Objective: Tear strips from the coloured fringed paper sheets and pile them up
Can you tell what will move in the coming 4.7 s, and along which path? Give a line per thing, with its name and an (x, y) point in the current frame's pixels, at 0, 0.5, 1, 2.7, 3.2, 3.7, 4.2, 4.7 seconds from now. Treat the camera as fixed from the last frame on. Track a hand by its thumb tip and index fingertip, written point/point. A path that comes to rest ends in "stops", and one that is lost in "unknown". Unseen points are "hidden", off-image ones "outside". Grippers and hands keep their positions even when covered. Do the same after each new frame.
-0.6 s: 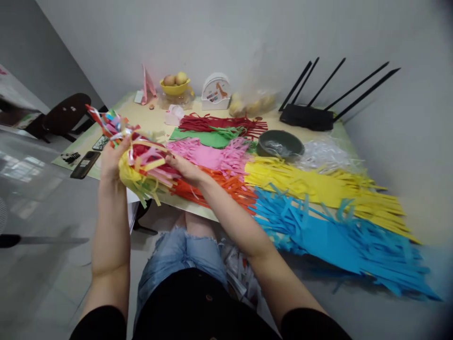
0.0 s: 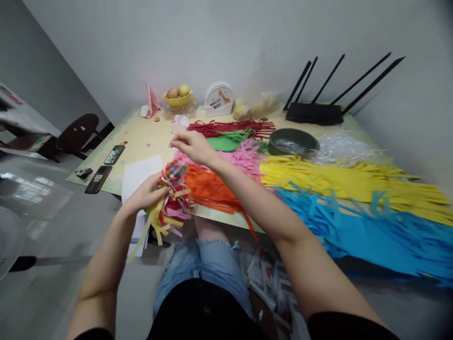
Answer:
multicoloured paper tassel bundle: (170, 198) (157, 165) (164, 166) (166, 159) stops
white printed packaging envelope: hidden hidden (135, 229) (92, 217) (200, 205) (197, 205) (194, 211) (194, 212)
left hand: (173, 187)/(174, 180) (140, 159)/(138, 156) (131, 229)/(122, 227) (97, 249)/(85, 257) (190, 209)/(182, 196) unknown
right hand: (173, 150)/(172, 155) (161, 160)/(160, 156) (166, 152)/(173, 146) (173, 235)/(172, 217) (212, 228)/(210, 231) (215, 226)/(212, 229) (201, 237)/(199, 222) (203, 221)/(206, 210)

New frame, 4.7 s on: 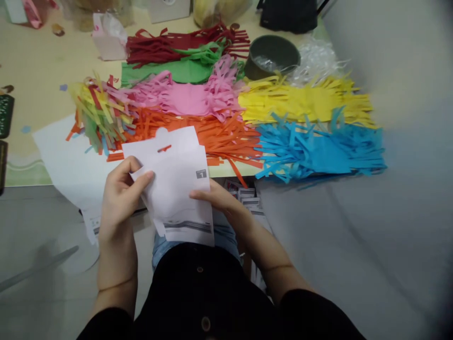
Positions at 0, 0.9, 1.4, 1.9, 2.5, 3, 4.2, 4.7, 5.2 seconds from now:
white printed packaging envelope: (176, 187) (191, 211) (193, 226) (171, 180) (173, 189) (161, 161) (170, 192) (170, 195) (176, 208)
left hand: (151, 173)/(133, 184) (178, 219)/(173, 188) (181, 230)/(185, 218) (143, 194)/(148, 193) (133, 179)/(135, 197) (139, 175)/(139, 171) (134, 176)/(127, 188) (134, 179)/(129, 178) (137, 191)/(148, 193)
right hand: (190, 192)/(186, 174) (205, 202)/(196, 197) (200, 223)/(203, 225) (187, 187)/(184, 181) (201, 156)/(210, 174) (193, 165)/(194, 176) (204, 160)/(208, 164) (199, 165)/(201, 156) (205, 171)/(195, 181)

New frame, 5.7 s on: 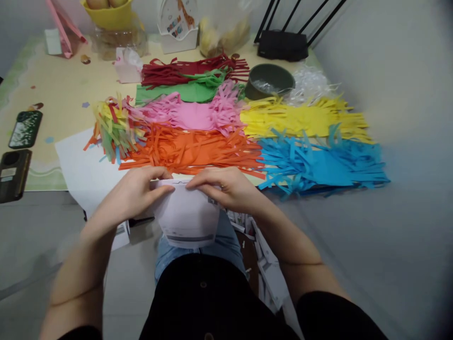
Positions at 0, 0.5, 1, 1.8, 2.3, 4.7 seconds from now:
white printed packaging envelope: (187, 213) (187, 212) (192, 209) (187, 195) (175, 209) (202, 186)
left hand: (175, 188)/(173, 183) (181, 187)/(174, 183) (178, 177)/(185, 176) (152, 184)/(141, 165) (162, 169)/(158, 185) (144, 218)/(147, 220)
right hand: (197, 185)/(185, 190) (195, 182)/(185, 177) (198, 174)/(193, 167) (203, 164)/(195, 153) (181, 185)/(184, 183) (227, 152)/(214, 147)

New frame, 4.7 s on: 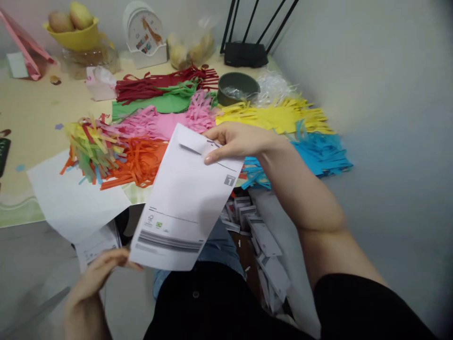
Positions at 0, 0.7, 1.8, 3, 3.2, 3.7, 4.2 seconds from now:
multicoloured paper tassel bundle: (93, 149) (93, 149) (93, 149) (93, 149) (93, 149) (93, 149) (84, 135)
white printed packaging envelope: (185, 198) (181, 224) (186, 214) (196, 172) (187, 186) (91, 222) (88, 233)
left hand: (131, 239)/(135, 239) (171, 187)/(166, 186) (168, 185)/(164, 193) (179, 162)/(172, 183) (165, 174)/(173, 187) (54, 205)/(70, 207) (58, 207)/(77, 204)
right hand: (201, 165)/(191, 159) (181, 195)/(187, 192) (187, 190)/(195, 190) (205, 155)/(210, 160) (187, 138)/(187, 149) (79, 183)/(65, 183) (75, 151)/(77, 153)

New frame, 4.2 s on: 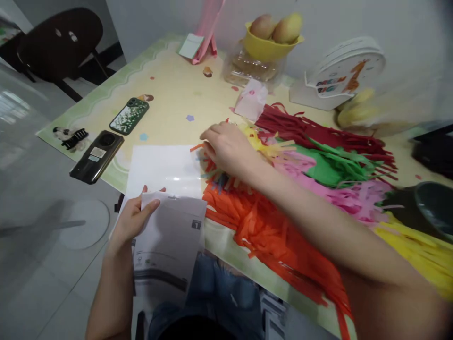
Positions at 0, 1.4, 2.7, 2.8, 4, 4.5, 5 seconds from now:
multicoloured paper tassel bundle: (244, 151) (236, 161) (236, 161) (236, 161) (236, 161) (231, 158) hidden
white printed packaging envelope: (168, 247) (168, 247) (165, 246) (163, 241) (162, 315) (164, 189) (159, 186)
left hand: (161, 200)/(164, 195) (162, 201)/(162, 193) (155, 199)/(156, 197) (151, 197)/(152, 195) (82, 274)/(100, 222) (122, 205)/(97, 186) (188, 214)/(190, 203)
right hand: (204, 150)/(200, 150) (202, 155)/(196, 151) (211, 125)/(216, 113) (214, 122)/(221, 109) (199, 317)/(184, 247) (200, 136)/(210, 108) unknown

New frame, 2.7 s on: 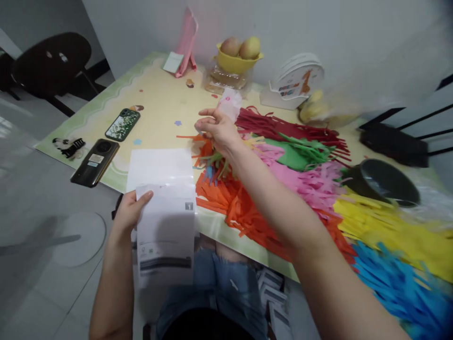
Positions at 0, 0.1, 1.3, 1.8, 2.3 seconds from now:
white printed packaging envelope: (166, 234) (163, 230) (168, 271) (161, 183) (156, 182)
left hand: (153, 192)/(154, 193) (150, 190)/(150, 191) (104, 238)/(110, 207) (125, 198)/(100, 185) (184, 205)/(185, 196)
right hand: (196, 126)/(199, 116) (198, 123)/(202, 112) (196, 258)/(181, 217) (187, 135)/(194, 112) unknown

